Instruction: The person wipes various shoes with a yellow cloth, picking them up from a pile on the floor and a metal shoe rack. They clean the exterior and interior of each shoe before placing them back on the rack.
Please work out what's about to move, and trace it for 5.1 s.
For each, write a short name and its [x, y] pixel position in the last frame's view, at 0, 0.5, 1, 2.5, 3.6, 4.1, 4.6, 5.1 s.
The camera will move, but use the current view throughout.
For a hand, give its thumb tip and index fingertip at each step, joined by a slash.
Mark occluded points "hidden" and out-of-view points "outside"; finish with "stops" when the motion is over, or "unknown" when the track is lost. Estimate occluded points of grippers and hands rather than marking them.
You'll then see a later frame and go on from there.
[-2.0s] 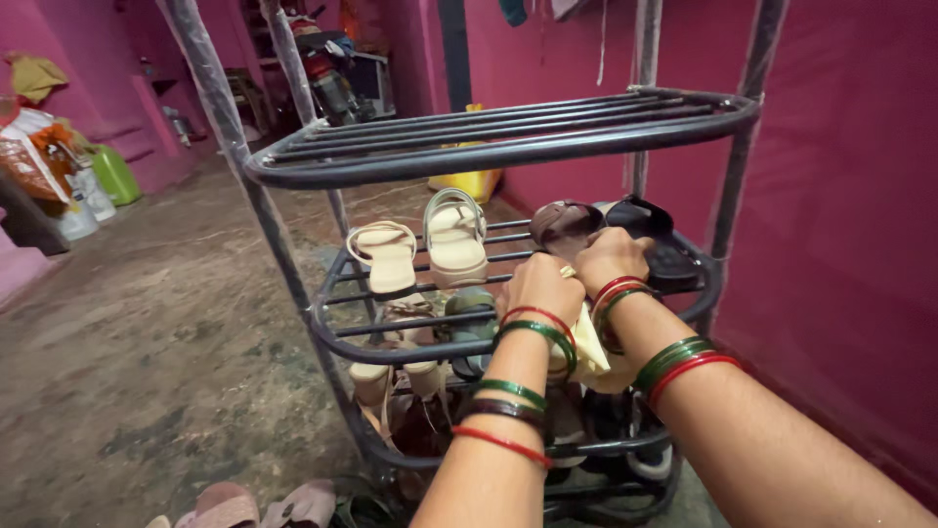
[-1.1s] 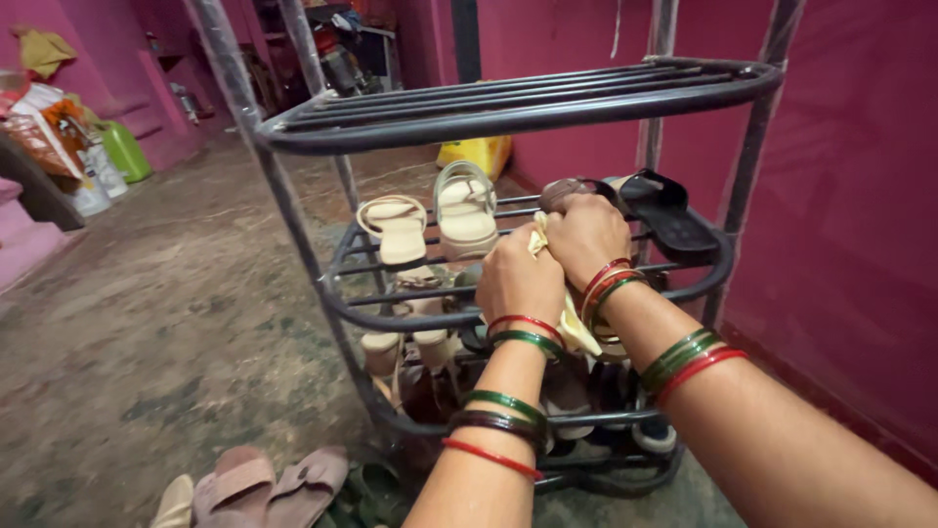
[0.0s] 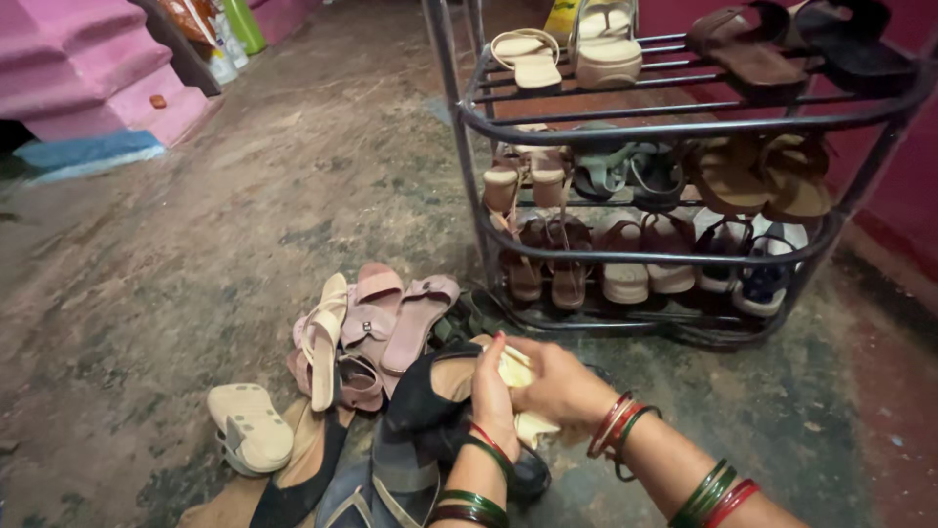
yellow cloth: [520, 384] [494, 389] [506, 378] [646, 431] [549, 462] outside [600, 520] [593, 513]
brown leather slide sandal: hidden hidden [482, 483] [482, 483] hidden hidden [481, 434] [584, 428]
pink slide sandal with bow: [416, 323] [416, 323] [427, 323] [610, 468] [597, 421] [597, 421] [597, 415] [538, 374]
glossy black loafer: [520, 472] [520, 472] [520, 472] [520, 472] [492, 439] [446, 468] [432, 470] [435, 456]
black pointed slingback flat: [435, 386] [435, 386] [435, 386] [435, 386] [435, 386] [435, 386] [435, 386] [477, 385]
left hand: [497, 337]/[519, 339] [454, 353]/[467, 356] [430, 347]/[404, 327] [622, 498]/[606, 492] [486, 456]/[476, 455] [513, 430]/[495, 415] [489, 460]/[468, 452] [579, 386]/[541, 411]
right hand: [504, 401]/[493, 347] [493, 402]/[482, 347] [505, 388]/[496, 341] [650, 432]/[639, 408] [554, 458]/[547, 426] [512, 524]/[495, 502] [577, 461]/[604, 465] [552, 448]/[547, 432]

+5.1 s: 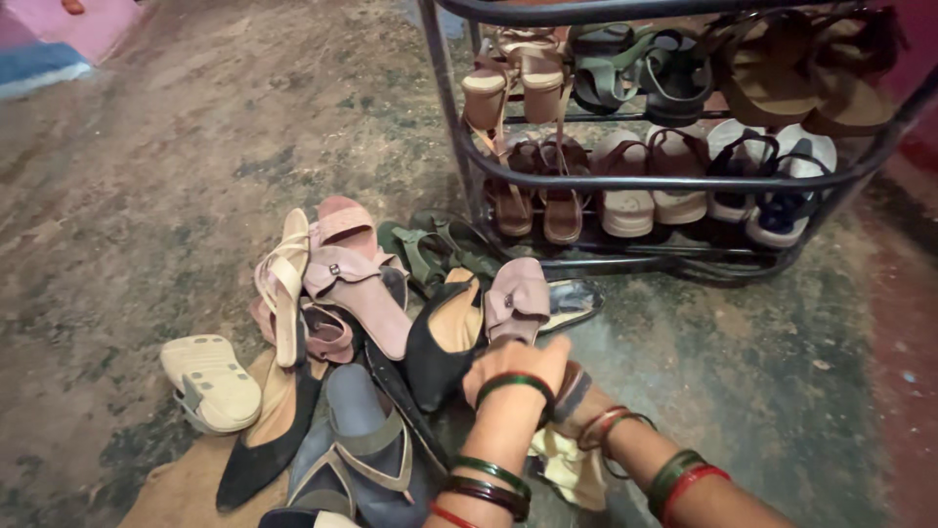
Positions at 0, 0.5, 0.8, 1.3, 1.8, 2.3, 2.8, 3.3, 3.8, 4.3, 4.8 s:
yellow cloth: [569, 463] [623, 346] [697, 339] [677, 329] [642, 376] [680, 253] outside [883, 82] [749, 82] [755, 127] [735, 143]
brown leather slide sandal: [566, 389] [567, 347] [644, 378] [602, 397] [594, 381] [574, 255] [643, 368] [773, 163] [624, 353] [671, 172] [652, 151]
pink slide sandal with bow: [514, 320] [517, 385] stops
left hand: [562, 340]/[517, 365] [656, 349]/[605, 370] [718, 431]/[641, 379] [646, 423]/[622, 428] [570, 389]/[601, 387] [574, 245]/[592, 238] [676, 118]/[763, 10] [696, 126]/outside [696, 166]/[754, 85] [541, 152]/[645, 45] [555, 157]/[639, 76]
right hand: [528, 398]/[523, 381] [611, 352]/[606, 341] [695, 305]/[704, 288] [690, 295]/[693, 277] [633, 388]/[634, 354] [682, 254]/[672, 217] [688, 119]/outside [818, 115]/[876, 63] [713, 172]/[727, 117] [730, 167]/[750, 113] [695, 210]/[721, 155]

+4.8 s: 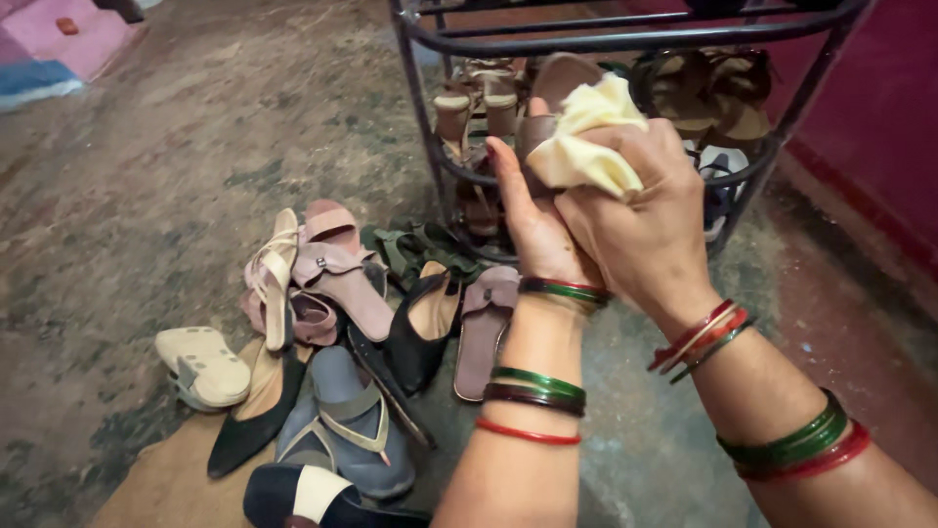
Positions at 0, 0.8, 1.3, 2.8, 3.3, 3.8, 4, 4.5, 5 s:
yellow cloth: [589, 139] [589, 78] [606, 145] [626, 171] [601, 158] [668, 158] [661, 166] [609, 166] [652, 203]
brown leather slide sandal: [548, 147] [511, 230] [471, 228] [485, 256] [551, 280] [644, 315] [657, 313] [683, 149] [651, 110]
left hand: [488, 151]/[547, 101] [532, 98]/[569, 87] [510, 111]/[546, 144] [530, 122]/[549, 123] [533, 105]/[551, 100] [596, 129]/[623, 120] [611, 161]/[603, 154] [676, 172]/[657, 172] [596, 141]/[619, 124]
right hand: [573, 182]/[581, 146] [601, 65]/[589, 39] [619, 189]/[592, 163] [607, 121]/[628, 111] [680, 68]/[661, 69] [721, 111]/[629, 116] [754, 93]/[665, 75] [708, 92]/[655, 100] [689, 91]/[627, 110]

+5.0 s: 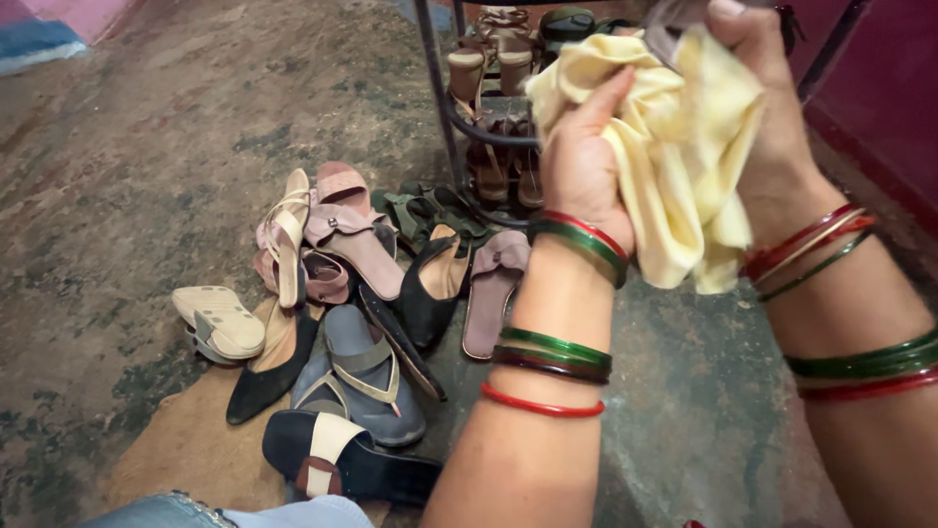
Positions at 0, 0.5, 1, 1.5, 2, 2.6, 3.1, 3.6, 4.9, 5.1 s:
yellow cloth: [671, 147] [676, 148] [689, 175] [674, 171] [702, 173] [738, 178] [727, 201] [649, 175] [443, 122] [515, 169]
brown leather slide sandal: [682, 37] [691, 61] [671, 83] [612, 74] [638, 51] [685, 68] [729, 84] [726, 78] [573, 145] [580, 122]
left hand: [618, 79]/[643, 60] [654, 87]/[661, 66] [645, 80]/[665, 69] [606, 70]/[637, 64] [692, 99]/[692, 84] [773, 108]/[740, 91] [678, 125]/[682, 105] [659, 124]/[665, 112] [448, 62]/[484, 46] [524, 60]/[560, 50]
right hand: [725, 13]/[655, 38] outside/[652, 32] outside/[620, 81] outside/[604, 62] outside/[646, 33] outside/[714, 42] outside/[715, 14] [828, 17]/[732, 6] [589, 130]/[554, 79] [586, 95]/[571, 39]

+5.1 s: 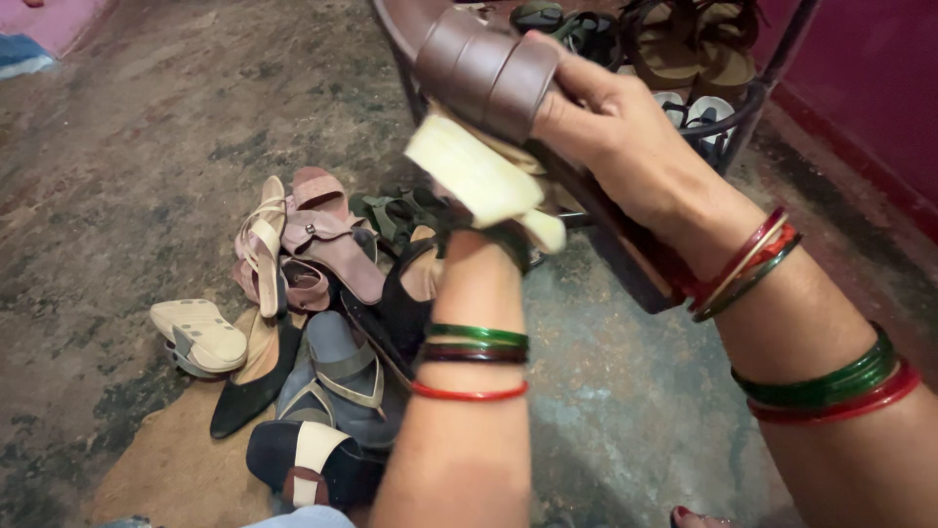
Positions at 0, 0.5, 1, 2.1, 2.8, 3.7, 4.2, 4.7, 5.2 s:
yellow cloth: [476, 173] [615, 172] [593, 185] [509, 190] [488, 148] [547, 249] [539, 292] [585, 168] [588, 144]
brown leather slide sandal: [528, 125] [687, 117] [701, 120] [562, 131] [580, 176] [574, 183] [549, 236] [536, 223] [480, 198]
left hand: [475, 65]/[512, 52] [623, 90]/[645, 89] [597, 141]/[615, 141] [500, 123]/[515, 122] [443, 49]/[505, 40] [512, 156]/[541, 140] [489, 164]/[498, 191] [511, 154]/[521, 159] [381, 152]/[412, 134]
right hand: [526, 98]/[514, 42] [670, 24]/[663, 24] [832, 7]/[723, 26] [593, 86]/[599, 35] [560, 119]/[570, 80] [579, 126]/[562, 129] [539, 186]/[527, 187] [551, 199]/[550, 163] [593, 150]/[623, 84]

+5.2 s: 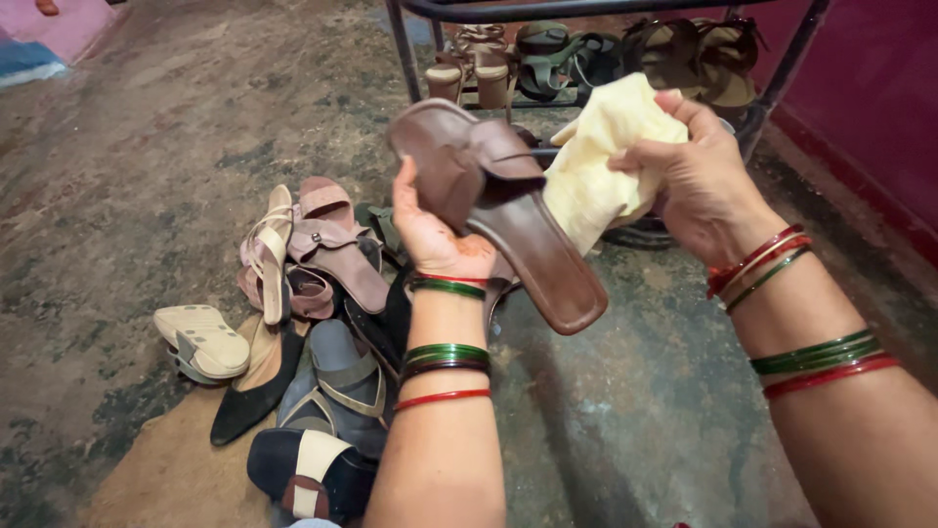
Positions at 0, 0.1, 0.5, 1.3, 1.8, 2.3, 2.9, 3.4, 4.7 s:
yellow cloth: [608, 154] [600, 141] [597, 196] [538, 195] [521, 216] [538, 192] [538, 84] [533, 156] [589, 134]
brown leather slide sandal: [498, 205] [524, 203] [528, 217] [500, 185] [502, 177] [539, 194] [555, 176] [513, 131] [445, 126]
left hand: [402, 157]/[432, 140] [446, 150]/[475, 136] [455, 133]/[492, 129] [438, 123]/[472, 122] [446, 82]/[497, 92] [475, 80]/[544, 97] [471, 86]/[561, 94] [467, 102]/[545, 93] [419, 99]/[400, 99]
right hand: [614, 160]/[643, 95] [594, 168]/[625, 92] [582, 214]/[554, 171] [521, 214]/[499, 162] [502, 247]/[497, 182] [481, 224]/[495, 129] [510, 175]/[511, 140] [491, 167]/[514, 160] [544, 168]/[576, 121]

